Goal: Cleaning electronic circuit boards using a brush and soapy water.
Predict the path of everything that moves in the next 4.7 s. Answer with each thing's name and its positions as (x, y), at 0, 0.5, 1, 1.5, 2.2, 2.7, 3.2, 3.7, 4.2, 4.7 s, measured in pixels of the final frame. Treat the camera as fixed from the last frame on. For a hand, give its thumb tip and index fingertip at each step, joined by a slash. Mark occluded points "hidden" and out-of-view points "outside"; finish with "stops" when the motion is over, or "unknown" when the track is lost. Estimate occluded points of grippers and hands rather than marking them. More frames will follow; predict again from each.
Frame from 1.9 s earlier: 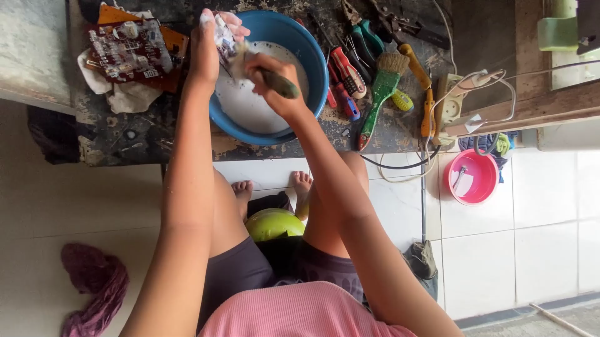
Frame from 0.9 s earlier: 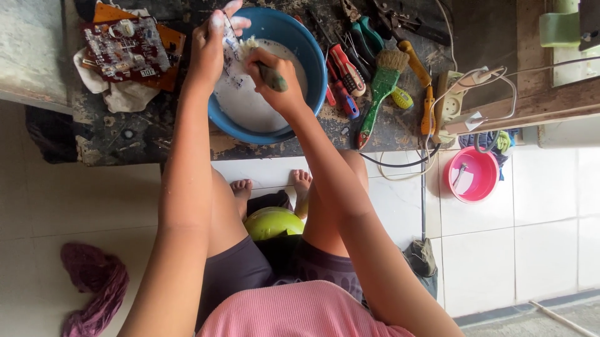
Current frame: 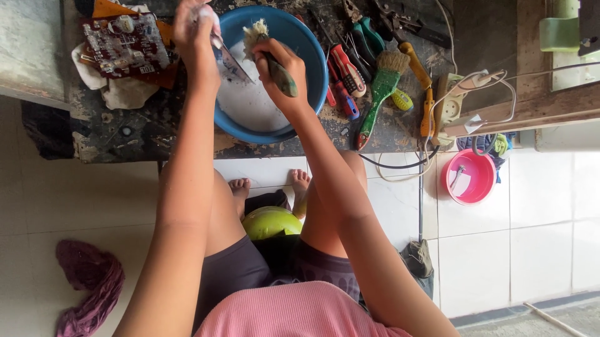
small green circuit board: (227, 58) (222, 76) (213, 67) (206, 61) (212, 59) (214, 57) (217, 53) (219, 61) (218, 60) (228, 70)
paintbrush with dark olive handle: (270, 59) (271, 55) (253, 72) (251, 72) (247, 92) (246, 88) (251, 81) stops
left hand: (208, 15)/(212, 8) (222, 50)/(237, 15) (184, 22)/(201, 8) (146, 24)/(198, 24) (163, 17)/(205, 27) (174, 17)/(210, 31) (176, 9)/(215, 26) (178, 16)/(211, 28) (173, 16)/(206, 23) (185, 20)/(207, 30)
right hand: (260, 56)/(255, 56) (256, 52)/(269, 32) (242, 74)/(247, 57) (240, 76)/(244, 56) (242, 92)/(244, 83) (237, 90)/(240, 82) (243, 83)/(247, 76) (246, 84)/(250, 76) (241, 80)/(244, 66) (241, 81)/(245, 64)

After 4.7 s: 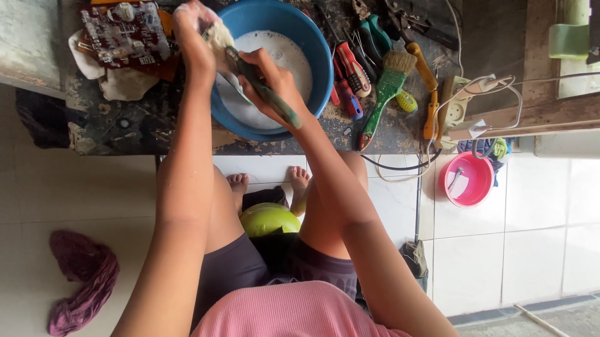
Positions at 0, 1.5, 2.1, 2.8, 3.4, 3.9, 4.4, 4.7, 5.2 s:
small green circuit board: (228, 66) (227, 63) (227, 58) (233, 77) (230, 86) (231, 79) (226, 80) (222, 76) (221, 58)
paintbrush with dark olive handle: (250, 75) (258, 84) (262, 89) (268, 58) (256, 71) (257, 63) (257, 56) (248, 82) (266, 84)
left hand: (185, 11)/(207, 22) (182, 14)/(215, 19) (176, 14)/(208, 17) (185, 26)/outside (186, 19)/outside (186, 20)/outside (180, 25)/outside (172, 18)/outside (176, 7)/(201, 8)
right hand: (241, 79)/(245, 61) (249, 87)/(249, 70) (257, 93)/(258, 84) (255, 67)/(263, 46) (244, 70)/(256, 50) (240, 70)/(252, 52) (250, 61)/(259, 49) (240, 80)/(249, 69) (257, 88)/(259, 82)

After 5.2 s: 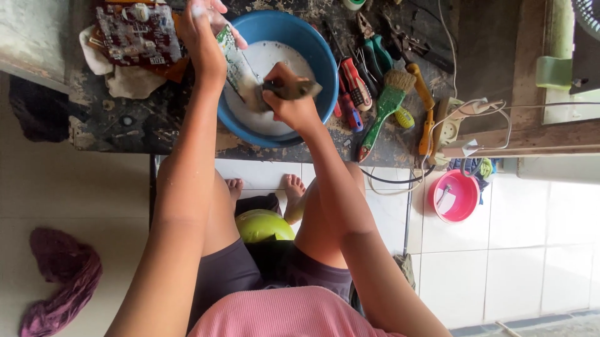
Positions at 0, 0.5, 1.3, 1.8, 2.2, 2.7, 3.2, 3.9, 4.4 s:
small green circuit board: (236, 62) (233, 56) (231, 57) (234, 58) (227, 52) (232, 59) (234, 59) (229, 56) (224, 55)
paintbrush with dark olive handle: (277, 90) (267, 92) (263, 104) (267, 98) (266, 95) (274, 89) (270, 90) (280, 80) (281, 83)
left hand: (199, 10)/(220, 13) (202, 15)/(225, 16) (193, 13)/(218, 15) (192, 14)/(223, 16) (183, 11)/(221, 16) (193, 11)/(233, 21) (194, 12)/(223, 17) (177, 8)/(210, 14) (150, 6)/(194, 18)
right hand: (267, 93)/(269, 88) (259, 93)/(262, 85) (254, 97)/(251, 93) (258, 100)/(256, 95) (256, 94)/(255, 90) (265, 87)/(265, 83) (262, 85)/(262, 79) (271, 71)/(273, 66) (270, 74)/(271, 74)

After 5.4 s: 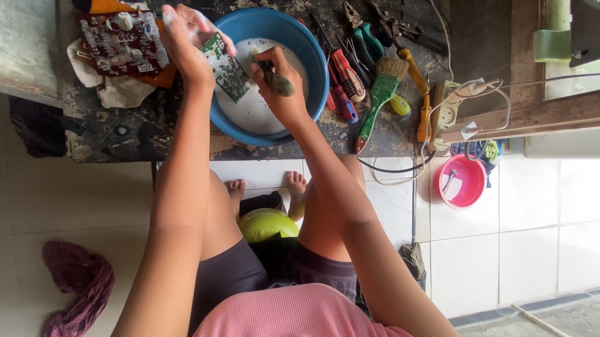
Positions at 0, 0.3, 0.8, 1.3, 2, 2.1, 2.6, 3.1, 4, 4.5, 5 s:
small green circuit board: (227, 67) (229, 67) (228, 65) (224, 60) (219, 52) (221, 57) (216, 54) (240, 78) (246, 78) (231, 68) (232, 65)
paintbrush with dark olive handle: (270, 75) (271, 73) (278, 73) (272, 79) (269, 81) (270, 83) (268, 83) (273, 67) (293, 74) (278, 78) (309, 60)
left hand: (169, 15)/(207, 30) (180, 19)/(213, 31) (192, 23)/(221, 35) (184, 22)/(208, 28) (179, 19)/(215, 22) (176, 19)/(214, 25) (166, 21)/(203, 24) (187, 20)/(223, 31) (208, 24)/(237, 40) (209, 31)/(237, 47) (221, 33)/(239, 53)
right hand: (254, 66)/(259, 65) (256, 66)/(261, 62) (263, 64)/(266, 60) (261, 67)/(261, 64) (259, 72)/(254, 72) (261, 76)/(256, 80) (258, 73)/(255, 78) (261, 56)/(259, 58) (278, 66)/(275, 70) (269, 62)/(265, 67) (304, 48)/(300, 49)

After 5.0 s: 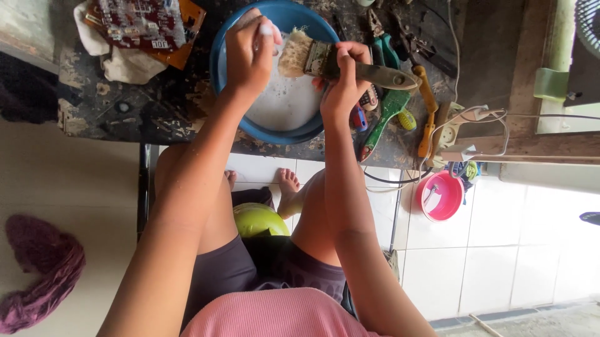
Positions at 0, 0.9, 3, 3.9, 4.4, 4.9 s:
small green circuit board: (266, 58) (266, 54) (253, 34) (250, 35) (247, 31) (250, 26)
paintbrush with dark olive handle: (343, 66) (323, 69) (296, 71) (283, 72) (277, 74) (278, 80)
left hand: (263, 25)/(275, 47) (254, 20)/(268, 38) (234, 17)/(233, 20) (233, 18)/(244, 7) (230, 18)/outside (235, 15)/outside
right hand: (341, 52)/(336, 53) (318, 55)/(312, 54) (299, 71)/(292, 74) (284, 80)/(279, 84) (278, 83)/(274, 88) (279, 84)/(275, 89)

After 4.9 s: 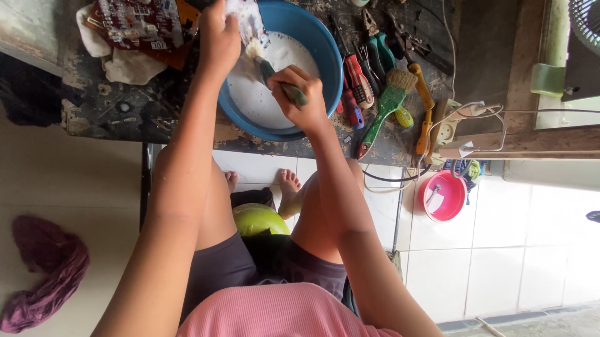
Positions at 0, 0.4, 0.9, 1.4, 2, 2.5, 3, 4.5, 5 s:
small green circuit board: (248, 26) (253, 29) (255, 26) (256, 32) (261, 46) (263, 43) (262, 36) (259, 28) (213, 17)
paintbrush with dark olive handle: (275, 76) (277, 75) (287, 70) (294, 65) (293, 55) (298, 52) (324, 51) (276, 76) (265, 70)
left hand: (234, 15)/outside (235, 15)/outside (234, 17)/outside (237, 18)/outside (247, 26)/(256, 18) (242, 26)/outside (242, 22)/outside (241, 16)/outside (201, 20)/(199, 3)
right hand: (276, 80)/(272, 85) (275, 77)/(272, 83) (289, 71)/(283, 77) (299, 63)/(294, 72) (292, 73)/(289, 70) (294, 63)/(291, 63) (319, 60)/(319, 56) (278, 80)/(272, 87) (264, 83)/(260, 80)

